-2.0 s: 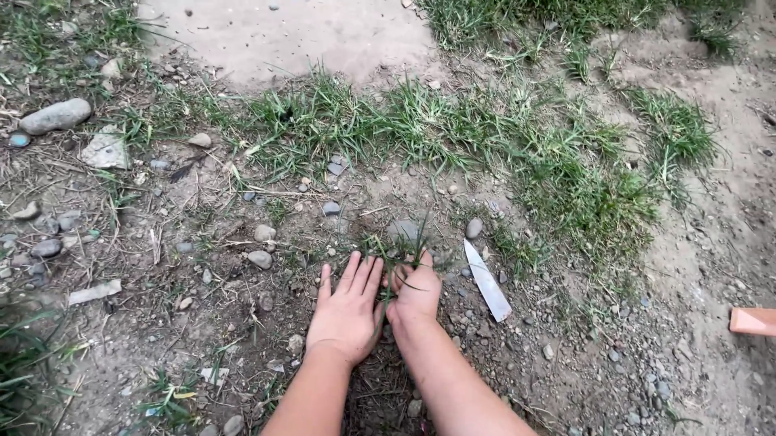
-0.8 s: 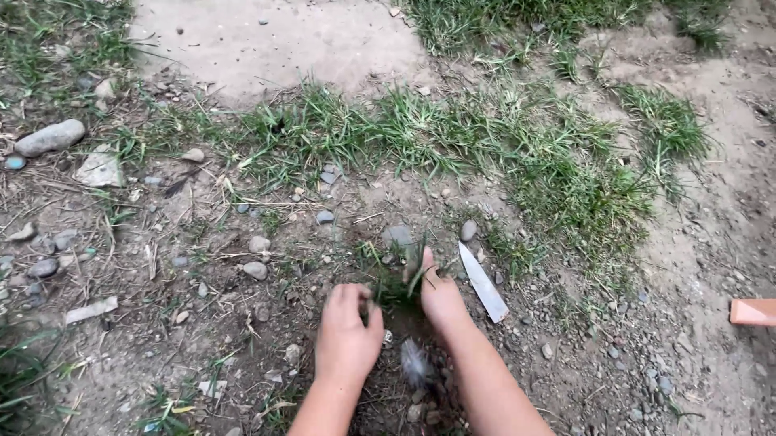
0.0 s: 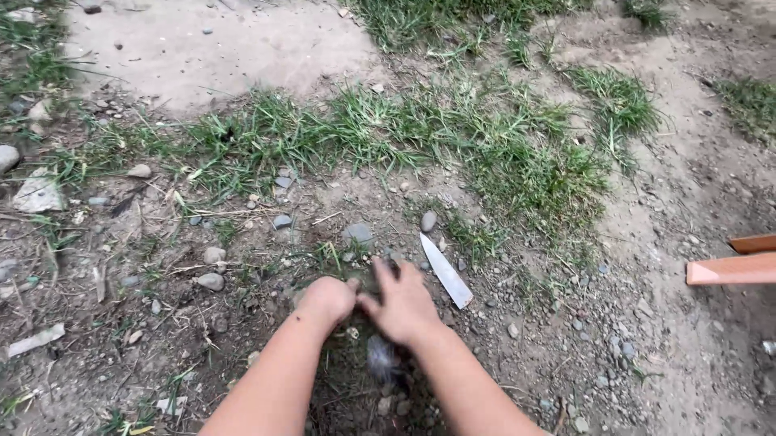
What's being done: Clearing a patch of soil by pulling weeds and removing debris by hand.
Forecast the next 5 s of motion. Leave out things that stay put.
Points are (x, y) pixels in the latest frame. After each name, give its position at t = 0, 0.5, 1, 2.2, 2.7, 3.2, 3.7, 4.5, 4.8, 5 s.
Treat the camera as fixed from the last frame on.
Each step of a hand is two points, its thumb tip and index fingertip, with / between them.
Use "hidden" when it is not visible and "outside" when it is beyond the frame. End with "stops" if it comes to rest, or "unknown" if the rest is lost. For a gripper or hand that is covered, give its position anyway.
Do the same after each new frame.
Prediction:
bunch of long grass weeds: (344, 317) hidden hidden (358, 332) (295, 304) (221, 272) outside hidden hidden hidden
left hand: (355, 281)/(336, 297) (350, 276)/(345, 296) (352, 280)/(348, 301) (340, 286)/(356, 302) (229, 273)/(212, 301) (244, 267)/(218, 281) outside (232, 302)/(190, 264) (321, 281)/(298, 245) (320, 280)/(298, 245)
right hand: (366, 285)/(378, 254) (356, 307)/(361, 254) (354, 303)/(362, 257) (350, 308)/(358, 260) (356, 281)/(355, 230) (337, 259)/(368, 251) (314, 227)/(323, 220) (328, 201)/(335, 216) (356, 205)/(350, 220) (378, 226)/(369, 246)

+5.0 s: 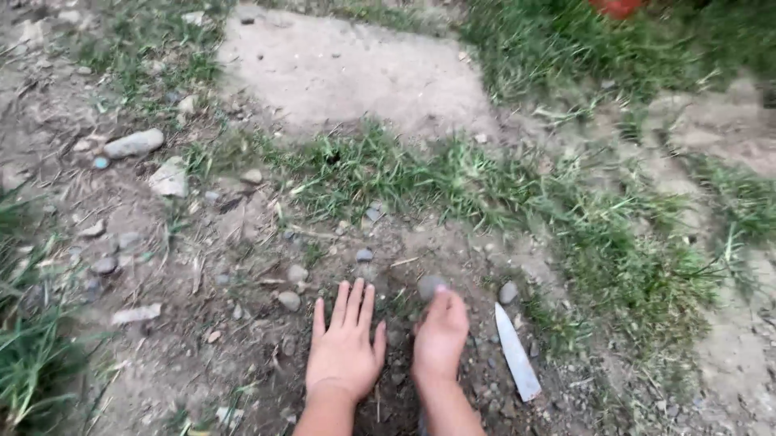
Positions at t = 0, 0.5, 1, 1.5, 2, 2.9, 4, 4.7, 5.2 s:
left hand: (384, 326)/(370, 283) (384, 325)/(377, 277) (386, 326)/(378, 278) (386, 324)/(376, 278) (383, 327)/(373, 281) (385, 324)/(368, 277) outside (174, 378)/(204, 349) (294, 348)/(274, 343)
right hand: (456, 287)/(440, 304) (406, 287)/(414, 293) (401, 298)/(407, 297) (409, 302)/(437, 297) (436, 306)/(441, 321) (441, 297)/(449, 310) outside/(11, 381) (352, 291)/(358, 279) (326, 294)/(339, 289)

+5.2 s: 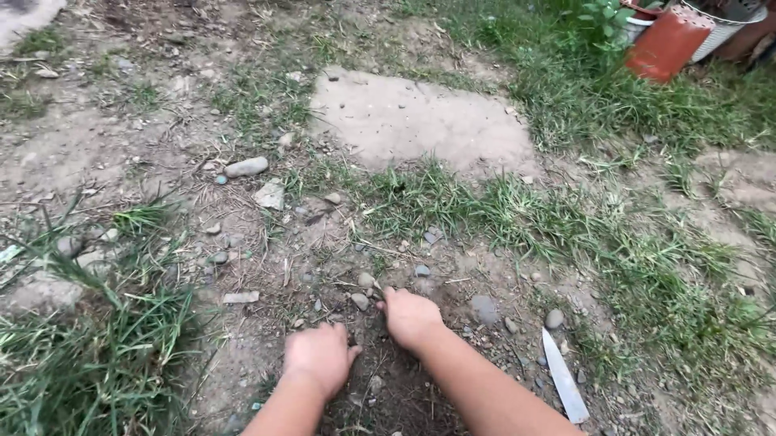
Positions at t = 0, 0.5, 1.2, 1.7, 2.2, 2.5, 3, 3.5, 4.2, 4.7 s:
left hand: (351, 345)/(333, 340) (344, 353)/(332, 360) (367, 321)/(359, 297) outside/(354, 379) (348, 419)/(336, 418) (344, 396)/(335, 392) (305, 419)/(303, 394) (283, 403)/(256, 387) outside (10, 412)/(1, 408)
right hand: (379, 302)/(389, 300) (373, 301)/(397, 304) (396, 307)/(401, 306) (401, 314)/(405, 312) (393, 385)/(405, 381) (360, 427)/(365, 402) (345, 411)/(352, 416) (362, 366)/(377, 381) (321, 378)/(341, 385) outside/(121, 408)

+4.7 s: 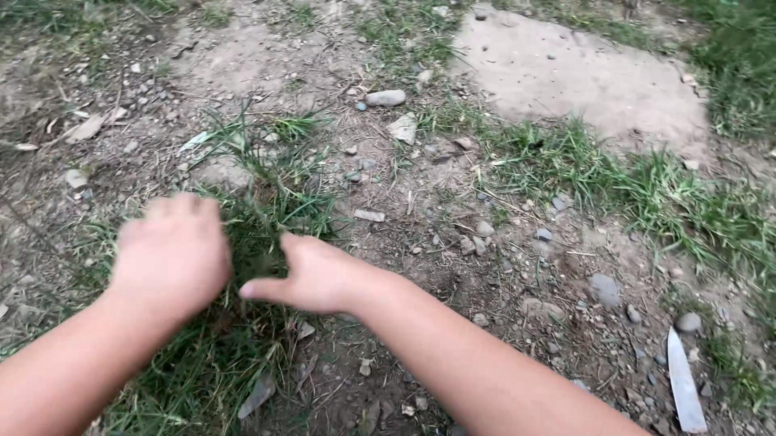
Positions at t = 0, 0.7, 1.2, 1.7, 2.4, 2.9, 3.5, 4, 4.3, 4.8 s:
steel knife blade: (684, 383) (684, 383) (684, 383) (684, 383) (684, 383) (660, 377) (755, 425) outside outside outside
left hand: (219, 250)/(212, 246) outside outside (243, 322)/(237, 325) (637, 306)/(628, 286) (703, 353)/(685, 327) (734, 366)/(729, 339) (677, 358)/(672, 360) (729, 421)/(775, 424) (737, 432)/(747, 413)
right hand: (255, 281)/(285, 273) outside outside (277, 346)/(296, 296) outside (646, 399)/(661, 380) outside/(763, 427) outside outside outside

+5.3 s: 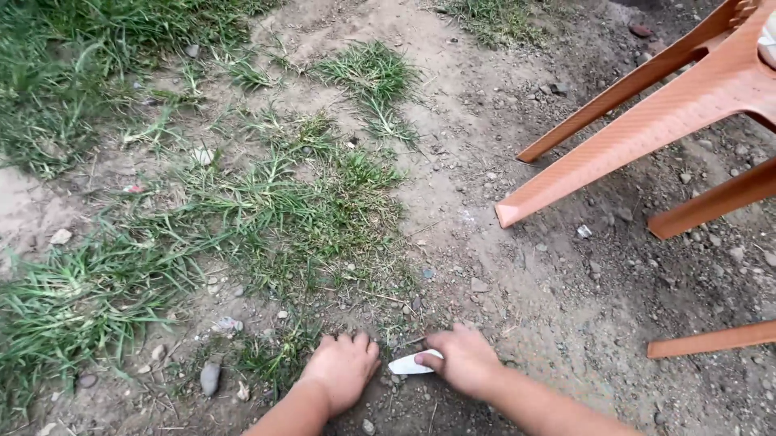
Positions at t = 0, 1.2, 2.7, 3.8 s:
steel knife blade: (418, 362) (395, 361) (421, 331) (405, 333)
left hand: (378, 367)/(366, 354) (357, 366)/(355, 357) (390, 329)/(378, 321) (347, 327)/(336, 321)
right hand: (415, 364)/(432, 358) (399, 350)/(413, 367) (421, 323)/(439, 327) (410, 324)/(421, 330)

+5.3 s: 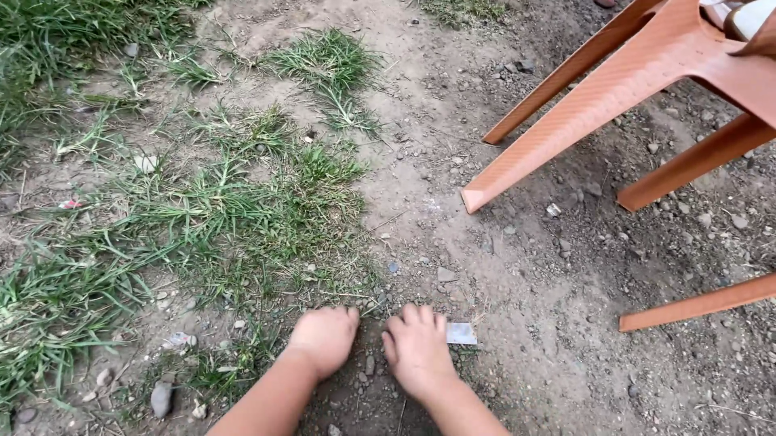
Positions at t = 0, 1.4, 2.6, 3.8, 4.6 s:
short dark green grass tuft: (234, 367) (247, 364) (225, 373) (249, 377) hidden
left hand: (346, 328)/(344, 323) (238, 399)/(225, 328) (189, 343)/(187, 347) (214, 393)/(214, 392) (229, 363)/(216, 365)
right hand: (388, 338)/(393, 328) (376, 272)/(364, 301) (262, 294)/(262, 329) (242, 386)/(278, 363) (254, 390)/(289, 366)

